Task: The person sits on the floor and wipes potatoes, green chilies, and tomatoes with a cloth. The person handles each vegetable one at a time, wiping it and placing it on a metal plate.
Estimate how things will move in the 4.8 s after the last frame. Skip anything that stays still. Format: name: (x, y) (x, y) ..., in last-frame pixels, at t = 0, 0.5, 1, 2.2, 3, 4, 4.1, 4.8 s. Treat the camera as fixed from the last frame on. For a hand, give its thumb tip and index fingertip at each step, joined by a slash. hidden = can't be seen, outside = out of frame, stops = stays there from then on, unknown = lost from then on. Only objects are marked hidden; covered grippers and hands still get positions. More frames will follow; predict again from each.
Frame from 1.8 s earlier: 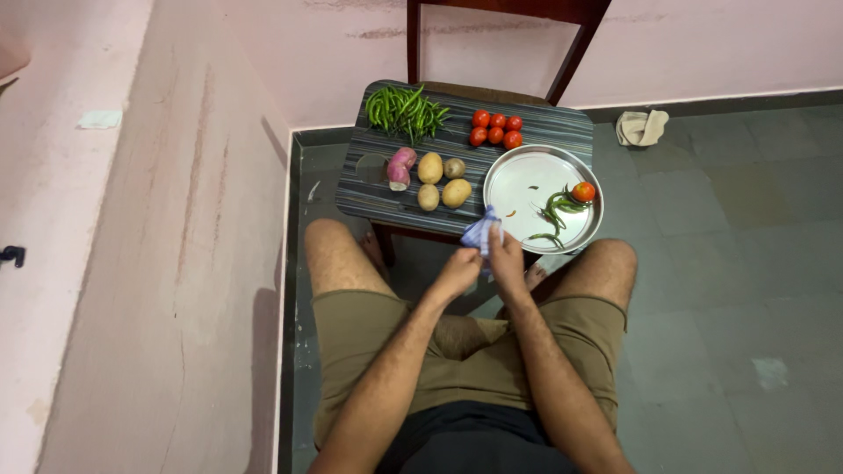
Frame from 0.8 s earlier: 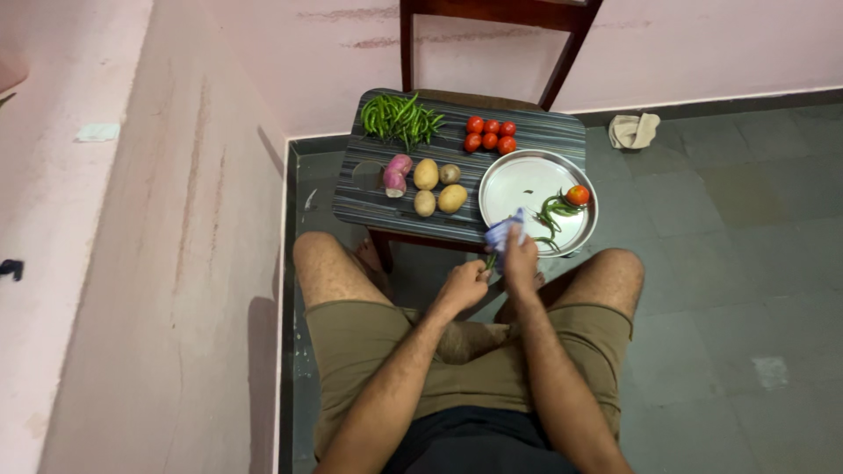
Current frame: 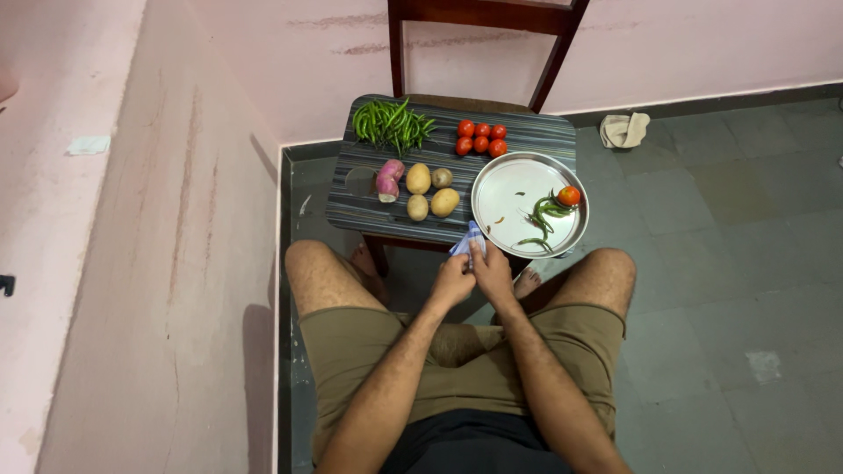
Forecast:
blue checked cloth: (469, 242) (495, 232) (465, 239) (489, 240) (469, 242) (471, 239) (483, 236) (497, 231)
green chili: (472, 245) (463, 236) hidden (487, 271) hidden hidden (480, 266) (433, 180)
left hand: (472, 270)/(472, 268) (465, 251)/(472, 258) (471, 261)/(481, 266) (475, 280)/(478, 284) (472, 273)/(476, 270) (471, 269)/(476, 271) (474, 274)/(477, 277) (433, 192)/(436, 199)
right hand: (473, 242)/(477, 251) (515, 227)/(495, 230) (474, 241)/(467, 249) (501, 235)/(489, 246) (480, 243)/(472, 250) (481, 241)/(473, 251) (496, 234)/(485, 243) (513, 224)/(497, 230)

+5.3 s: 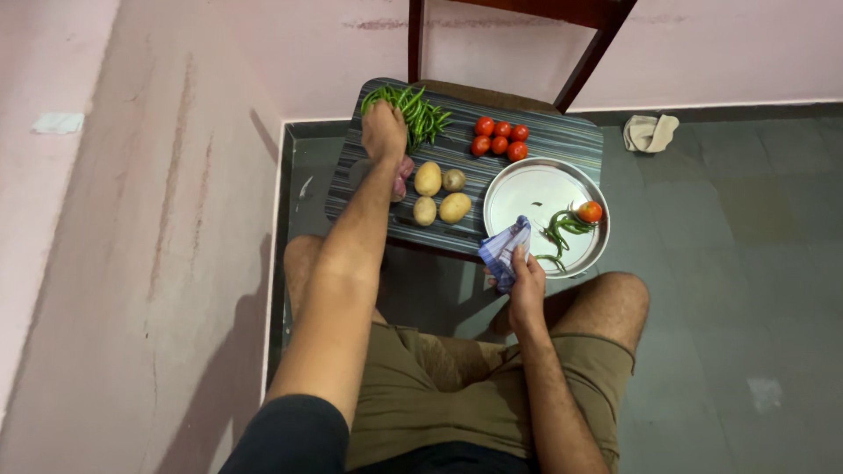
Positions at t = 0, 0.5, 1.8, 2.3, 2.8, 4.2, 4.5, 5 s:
blue checked cloth: (503, 250) (503, 249) (471, 287) (469, 281) (474, 272) (566, 230) (558, 233) (559, 235)
green chili: hidden hidden (551, 223) (547, 201) (540, 190) (541, 232) (540, 232) (526, 190)
long green chili: hidden hidden hidden (560, 213) (530, 219) stops
left hand: (398, 109)/(391, 110) (399, 108)/(388, 104) (538, 223)/(537, 217) (540, 193)/(541, 189) (515, 192)/(519, 199) (532, 228)/(532, 240) (540, 217)/(534, 237) (532, 202)/(529, 217)
right hand: (520, 247)/(500, 251) (521, 245)/(500, 250) (470, 276)/(472, 270) (470, 272)/(474, 274) (476, 268)/(481, 276) (579, 230)/(555, 224) (573, 230)/(552, 234) (575, 231)/(556, 239)

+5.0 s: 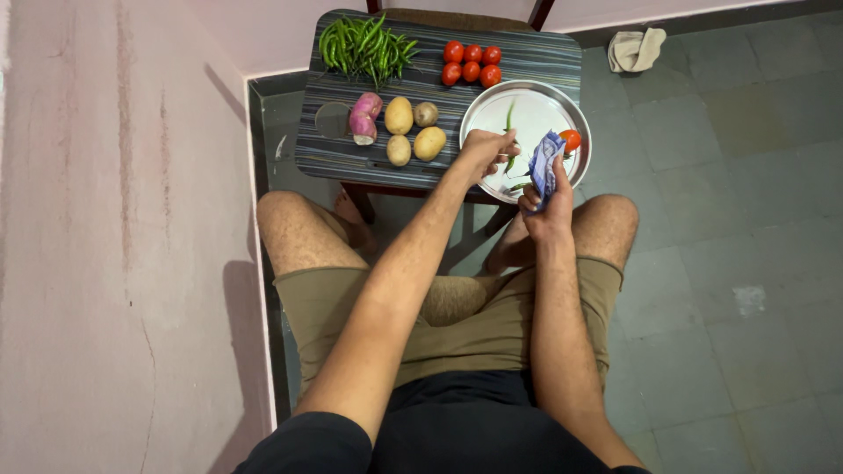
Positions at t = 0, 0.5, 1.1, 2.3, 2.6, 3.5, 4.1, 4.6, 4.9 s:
blue checked cloth: (545, 163) (469, 202) (495, 183) (469, 195) (470, 198) (488, 189) (479, 195) (454, 192) (466, 196)
green chili: (510, 121) (478, 145) (437, 176) hidden hidden (459, 187) stops
left hand: (516, 134)/(514, 150) (461, 193)/(469, 189) (435, 188)/(446, 185) (463, 222)/(465, 221) (462, 216)/(460, 216) (453, 201)/(456, 196) (466, 222)/(466, 218) (459, 218)/(469, 217) (466, 215)/(469, 225)
right hand: (561, 158)/(542, 168) (472, 192)/(464, 198) (528, 182)/(484, 175) (470, 198)/(468, 206) (473, 198)/(465, 205) (510, 186)/(484, 189) (484, 190)/(477, 200) (476, 189)/(455, 206) (474, 195)/(464, 206)

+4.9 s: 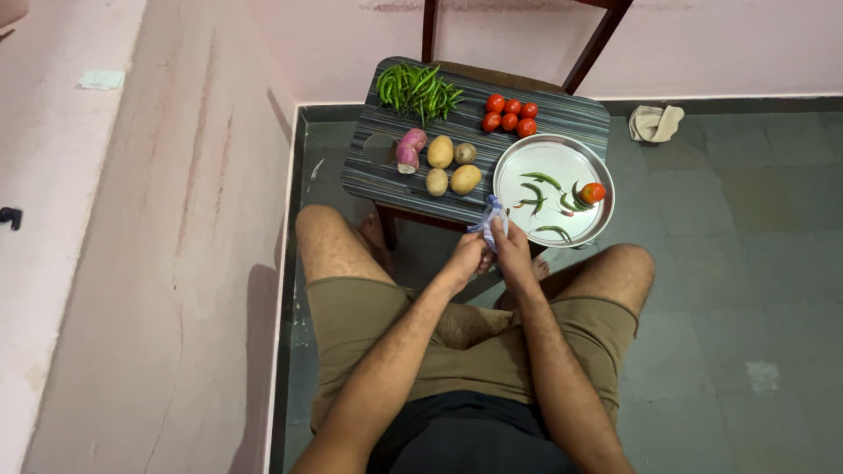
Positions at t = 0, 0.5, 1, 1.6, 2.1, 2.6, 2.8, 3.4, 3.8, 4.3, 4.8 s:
blue checked cloth: (490, 221) (541, 217) (489, 224) (507, 217) (497, 223) (519, 215) (477, 221) (533, 217) (480, 222) (495, 225) (526, 222)
green chili: (486, 216) (485, 212) (490, 215) (495, 217) (490, 215) (485, 213) (487, 222) (494, 248) (492, 240) (490, 230) (488, 219)
left hand: (488, 239)/(490, 248) (479, 224)/(490, 234) (488, 246)/(492, 254) (487, 230)/(493, 244) (492, 241)/(493, 255) (480, 226)/(487, 236) (483, 240)/(487, 234) (486, 257)/(485, 268) (486, 242)/(492, 247) (492, 244)/(488, 256) (483, 230)/(487, 232)
right hand: (497, 221)/(487, 230) (565, 210)/(533, 206) (494, 221)/(486, 227) (532, 213)/(503, 219) (505, 218)/(495, 230) (546, 211)/(514, 212) (489, 224)/(477, 221) (546, 211)/(528, 215) (494, 224)/(480, 223) (505, 222)/(492, 230) (548, 215)/(527, 215)

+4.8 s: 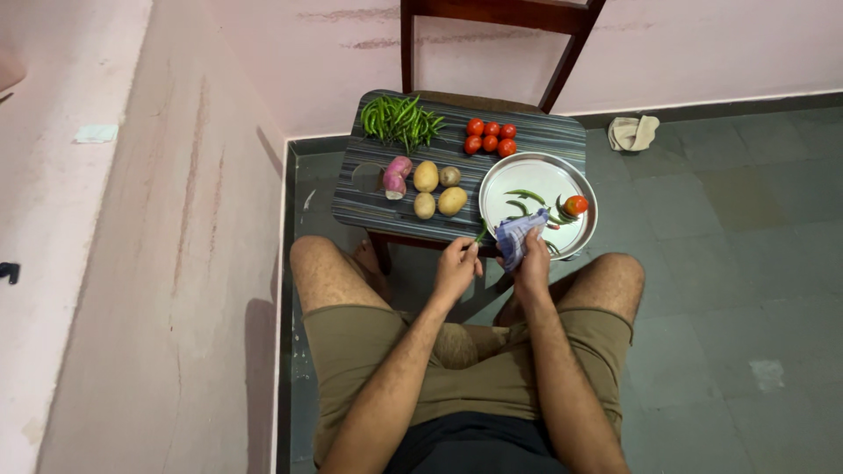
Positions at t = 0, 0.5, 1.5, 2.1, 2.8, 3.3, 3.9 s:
blue checked cloth: (518, 236) (469, 233) (476, 229) (528, 229) (497, 236) (480, 235) (512, 230)
green chili: (481, 234) hidden hidden (490, 245) hidden hidden (497, 258)
left hand: (476, 245)/(480, 247) (473, 251)/(478, 246) (479, 257)/(479, 251) (485, 257)/(486, 261) (486, 265)/(485, 266) (478, 256)/(481, 248) (489, 265)/(486, 263)
right hand: (538, 228)/(518, 229) (482, 237)/(468, 236) (488, 233)/(476, 236) (540, 221)/(521, 224) (505, 233)/(494, 241) (499, 232)/(485, 234) (524, 221)/(511, 230)

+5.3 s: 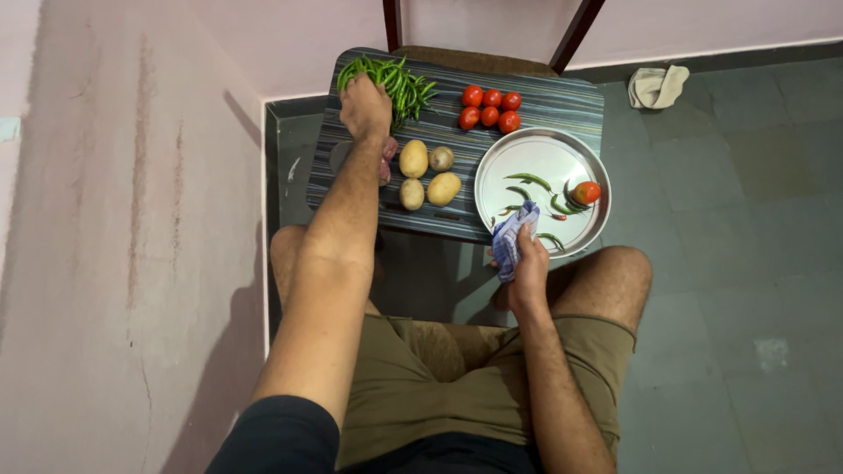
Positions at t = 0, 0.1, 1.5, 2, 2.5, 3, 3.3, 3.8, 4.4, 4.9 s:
blue checked cloth: (512, 240) (512, 239) (509, 249) (505, 243) (499, 235) (469, 243) (481, 245) (482, 245) (519, 238) (469, 249)
long green chili: (529, 178) (529, 178) hidden hidden (441, 211) hidden hidden hidden (460, 230) hidden
left hand: (382, 87)/(368, 84) (382, 87)/(367, 84) (540, 175)/(547, 174) (531, 135)/(537, 108) (428, 231)/(436, 227) (465, 263)/(469, 258) (473, 271)/(471, 263) (479, 281)/(476, 276) (465, 258)/(466, 251) (468, 269)/(470, 263)
right hand: (529, 225)/(506, 230) (528, 225)/(506, 230) (521, 231)/(499, 238) (526, 230)/(501, 236) (525, 233)/(491, 228) (477, 249)/(468, 254) (485, 247)/(483, 258) (488, 246)/(482, 252) (544, 236)/(514, 232) (477, 249)/(469, 258)

